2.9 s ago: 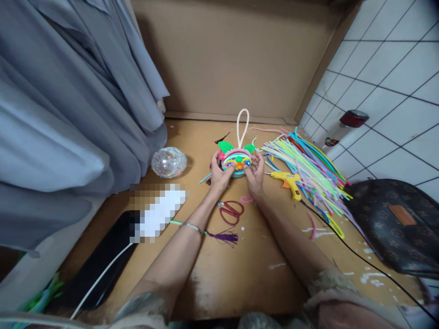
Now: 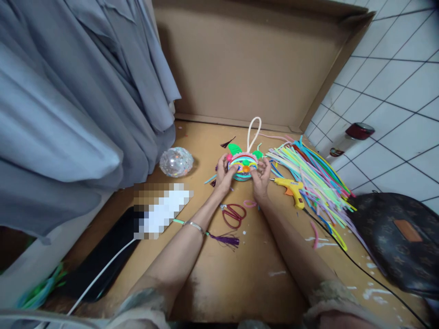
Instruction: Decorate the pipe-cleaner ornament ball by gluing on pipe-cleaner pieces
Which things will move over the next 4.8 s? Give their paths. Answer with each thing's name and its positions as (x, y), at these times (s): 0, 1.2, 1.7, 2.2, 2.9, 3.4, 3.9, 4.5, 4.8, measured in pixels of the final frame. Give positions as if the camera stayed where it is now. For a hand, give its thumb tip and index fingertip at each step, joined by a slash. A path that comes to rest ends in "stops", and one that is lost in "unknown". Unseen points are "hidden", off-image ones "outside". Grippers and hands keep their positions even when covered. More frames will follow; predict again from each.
small looped pink pipe-cleaner piece: (250, 203) (250, 203) (250, 203) (250, 203) (250, 203) (249, 204) (251, 199) (253, 185) (250, 185)
left hand: (236, 164)/(228, 153) (239, 167)/(229, 154) (238, 167)/(228, 153) (234, 165)/(226, 154) (228, 161)/(220, 154) (226, 171)/(225, 168) (247, 197)/(250, 197) (250, 186)/(249, 183) (245, 184)/(245, 188)
right hand: (251, 167)/(261, 157) (250, 168)/(261, 158) (252, 167)/(262, 158) (257, 166)/(264, 158) (262, 168)/(267, 157) (252, 204)/(247, 196) (252, 200)/(250, 201) (255, 184)/(250, 184) (250, 185)/(250, 181)

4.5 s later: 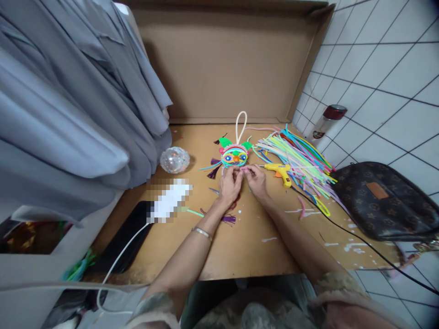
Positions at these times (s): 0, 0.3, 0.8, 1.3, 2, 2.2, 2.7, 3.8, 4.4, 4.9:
small looped pink pipe-cleaner piece: (244, 170) (241, 170) (241, 171) (241, 172) (242, 172) (242, 172) (241, 171) (240, 170) (253, 160) (250, 156)
left hand: (241, 172)/(241, 170) (236, 170)/(237, 174) (234, 171)/(235, 176) (235, 170)/(236, 179) (239, 167)/(235, 182) (236, 166)/(238, 177) (241, 170)/(240, 173) (237, 166)/(235, 173) (234, 166)/(228, 167) (225, 159)/(211, 154)
right hand: (245, 169)/(241, 170) (241, 171)/(241, 168) (244, 169)/(243, 172) (242, 169)/(241, 174) (243, 170)/(243, 175) (246, 168)/(246, 174) (241, 172)/(242, 174) (241, 170)/(242, 174) (255, 160)/(256, 164) (253, 154)/(253, 157)

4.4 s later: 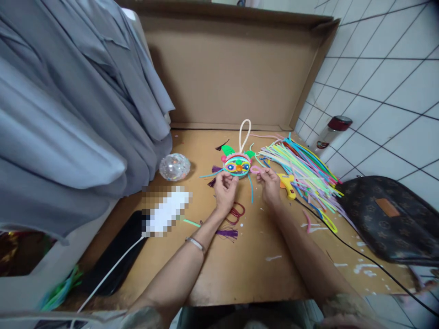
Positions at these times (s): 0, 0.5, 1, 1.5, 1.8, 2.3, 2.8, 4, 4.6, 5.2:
small looped pink pipe-cleaner piece: (256, 170) (253, 165) (248, 163) (247, 163) (247, 164) stops
left hand: (237, 177)/(230, 176) (227, 168)/(213, 162) (239, 170)/(217, 158) (238, 169)/(216, 158) (237, 169)/(217, 158) (239, 168)/(219, 157) stops
right hand: (258, 170)/(259, 174) (256, 163)/(256, 166) (248, 165)/(247, 169) (245, 166)/(245, 169) stops

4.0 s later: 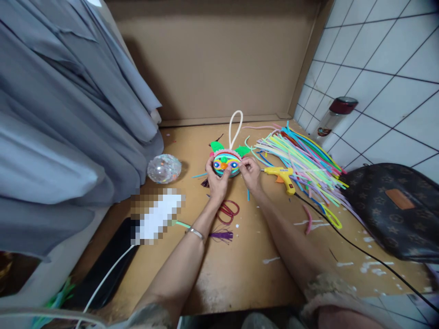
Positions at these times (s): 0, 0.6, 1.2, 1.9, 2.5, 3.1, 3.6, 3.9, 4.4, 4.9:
right hand: (239, 163)/(241, 168) (239, 163)/(241, 167) (237, 161)/(241, 166) (233, 164)/(236, 166) (236, 161)/(236, 164) (232, 164)/(234, 167) (233, 165)/(234, 167) (234, 165)/(234, 167) (234, 164)/(235, 166) (258, 172)/(260, 169)

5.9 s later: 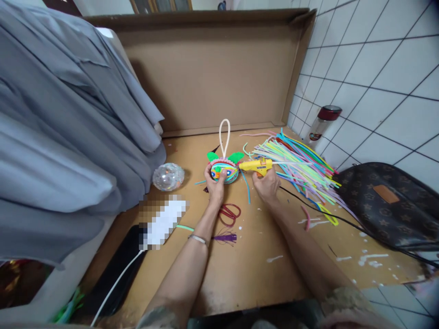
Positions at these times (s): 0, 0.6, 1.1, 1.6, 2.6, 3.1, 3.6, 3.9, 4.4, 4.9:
yellow hot glue gun: (259, 166) (257, 169) (257, 169) (258, 168) (280, 171) (281, 174) stops
right hand: (256, 172)/(262, 168) (256, 175)/(261, 170) (257, 176)/(261, 170) (257, 176)/(260, 171) (275, 171)/(285, 166) (236, 171)/(244, 161) (232, 171)/(243, 161) (234, 169)/(244, 162) (237, 168)/(245, 162) (237, 167)/(245, 163)

